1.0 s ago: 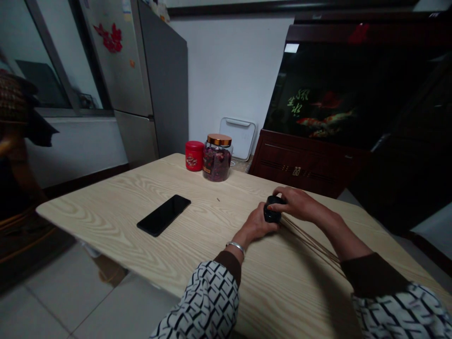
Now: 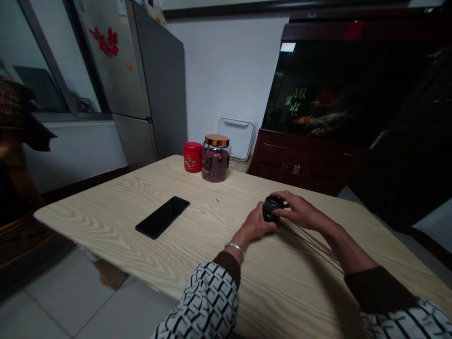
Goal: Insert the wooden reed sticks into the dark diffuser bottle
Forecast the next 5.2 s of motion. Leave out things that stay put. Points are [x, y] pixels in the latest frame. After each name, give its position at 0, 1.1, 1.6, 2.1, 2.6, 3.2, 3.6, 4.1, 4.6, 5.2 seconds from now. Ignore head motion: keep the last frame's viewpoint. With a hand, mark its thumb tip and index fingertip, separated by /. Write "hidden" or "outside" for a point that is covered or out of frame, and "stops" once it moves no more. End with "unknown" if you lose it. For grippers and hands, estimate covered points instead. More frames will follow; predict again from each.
dark glass diffuser bottle: [270, 214] [284, 230] [291, 234] [291, 234] [271, 215] stops
round dark bottle cap: [274, 202] [291, 210] [291, 210] [291, 210] [276, 203] [274, 200] [274, 201] [273, 200] [274, 198] [287, 239]
left hand: [279, 227]/[270, 208] [291, 218]/[268, 228] [273, 127]/[270, 190] [271, 159]/[265, 200] [282, 226]/[272, 208] stops
right hand: [275, 210]/[269, 197] [316, 211]/[317, 236] outside/[421, 216] [387, 169]/[359, 210] [270, 201]/[279, 200] [267, 208]/[272, 193] [269, 208]/[268, 188] [268, 207]/[270, 192] [274, 206]/[270, 195] [283, 242]/[291, 229]

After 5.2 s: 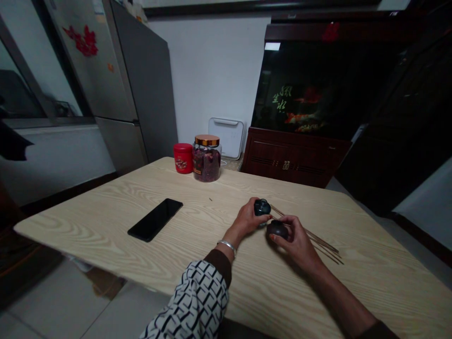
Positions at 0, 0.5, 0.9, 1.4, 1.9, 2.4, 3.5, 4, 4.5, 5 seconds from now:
round dark bottle cap: [278, 230] [270, 240] stops
wooden reed stick: hidden hidden hidden hidden [299, 219] [313, 162] [271, 174] stops
wooden reed stick: hidden hidden hidden hidden hidden hidden hidden hidden [296, 224] [310, 168]
right hand: [273, 233]/[281, 221] [287, 229]/[288, 224] [297, 228]/[295, 231] [287, 219]/[284, 217] [297, 215]/[295, 218] [305, 173]/[306, 174] [277, 195]/[276, 196] [296, 221]/[295, 223] [295, 220]/[295, 223] [306, 170]/[309, 171]

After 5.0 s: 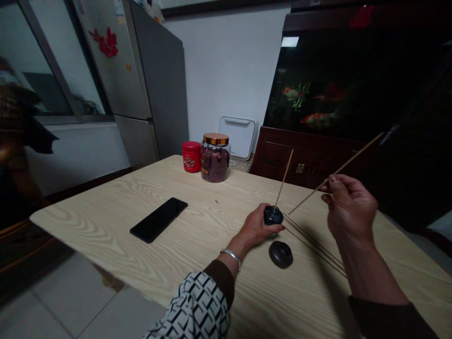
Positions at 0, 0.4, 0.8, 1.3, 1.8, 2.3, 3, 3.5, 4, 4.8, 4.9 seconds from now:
wooden reed stick: [335, 174] [312, 175] [299, 187] stops
wooden reed stick: hidden hidden hidden [315, 241] [348, 195] [321, 180] [282, 181] stops
wooden reed stick: hidden hidden hidden hidden hidden hidden hidden [313, 239] [355, 183] [300, 183] [300, 183]
right hand: [331, 177]/[334, 178] [305, 181]/[307, 181] [304, 211]/[302, 213] [315, 238]/[313, 241] [339, 204]/[340, 200] [310, 186]/[313, 184] [309, 240]/[309, 241] [313, 233]/[314, 237] [329, 193]/[333, 195] [307, 237]/[306, 240] [308, 238]/[307, 242]

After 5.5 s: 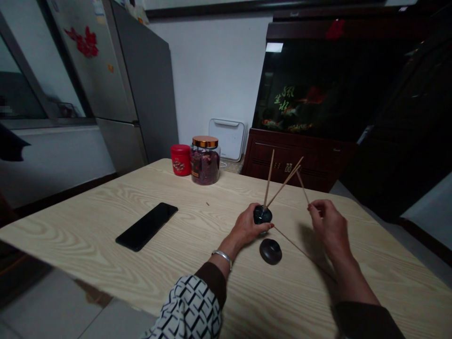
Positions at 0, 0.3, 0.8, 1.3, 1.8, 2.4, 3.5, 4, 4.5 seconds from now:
dark glass diffuser bottle: [262, 217] [262, 217] [263, 217] [262, 217] [263, 217] [262, 217] [262, 212] [263, 200] [263, 200]
wooden reed stick: [309, 203] [330, 189] [306, 181] [290, 183] [290, 183] [290, 183] [290, 183] [290, 183] hidden
wooden reed stick: [304, 253] [304, 253] [304, 253] [299, 248] [294, 234] [331, 191] hidden hidden hidden
left hand: [273, 227]/[263, 208] [274, 227]/[263, 208] [274, 227]/[263, 207] [273, 227]/[263, 208] [273, 227]/[263, 208] [273, 227]/[263, 208] [260, 232]/[246, 197] [257, 224]/[256, 207] [285, 191]/[288, 152]
right hand: [312, 207]/[312, 206] [321, 192]/[325, 190] [292, 191]/[294, 189] [290, 236]/[294, 239] [294, 231]/[297, 236] [307, 196]/[309, 197] [259, 214]/[264, 202] [270, 213]/[273, 208] [355, 182]/[328, 146]

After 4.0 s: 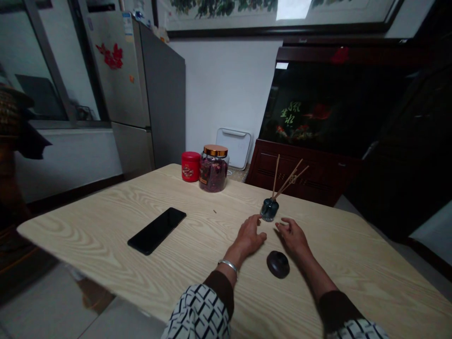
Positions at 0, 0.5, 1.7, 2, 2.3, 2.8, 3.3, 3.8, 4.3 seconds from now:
dark glass diffuser bottle: [269, 210] [269, 210] [269, 210] [270, 210] [270, 215] [269, 225] stops
round dark bottle cap: [278, 264] [278, 264] [278, 264] [278, 264] [278, 264] [278, 264] [278, 264] [296, 225] [274, 210]
bunch of wooden reed sticks: hidden hidden hidden hidden hidden [327, 168] [313, 259] [316, 266] [316, 266]
left hand: [264, 234]/[263, 217] [302, 206]/[303, 168] [270, 213]/[266, 203] [265, 224]/[262, 213] [271, 229]/[260, 207] [279, 237]/[268, 216] stops
right hand: [277, 224]/[279, 219] [367, 200]/[340, 165] [302, 218]/[294, 212] [269, 210]/[276, 200] [265, 213]/[270, 205] [309, 183]/[303, 194] [314, 265]/[315, 260] [285, 232]/[287, 213] [272, 213]/[277, 208]

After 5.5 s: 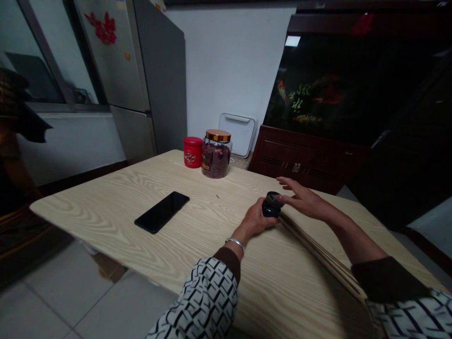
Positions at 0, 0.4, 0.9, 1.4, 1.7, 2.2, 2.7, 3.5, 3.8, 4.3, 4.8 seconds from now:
dark glass diffuser bottle: [270, 209] [270, 209] [271, 210] [270, 210] [269, 214] [391, 310] [391, 310] [274, 212] [272, 210] stops
left hand: [279, 221]/[272, 203] [278, 222]/[271, 203] [279, 222]/[271, 204] [280, 221]/[271, 203] [272, 232]/[264, 212] [359, 87]/[308, 187] [291, 160]/[284, 227] [283, 223]/[273, 205] [279, 221]/[271, 205] stops
right hand: [281, 194]/[276, 181] [266, 197]/[277, 194] [268, 199]/[276, 194] [268, 201]/[272, 195] [286, 212]/[288, 210] outside/[448, 213] [449, 186]/[403, 251] [268, 198]/[281, 197] [268, 200]/[277, 199] [268, 200]/[276, 193] [269, 203]/[273, 192]

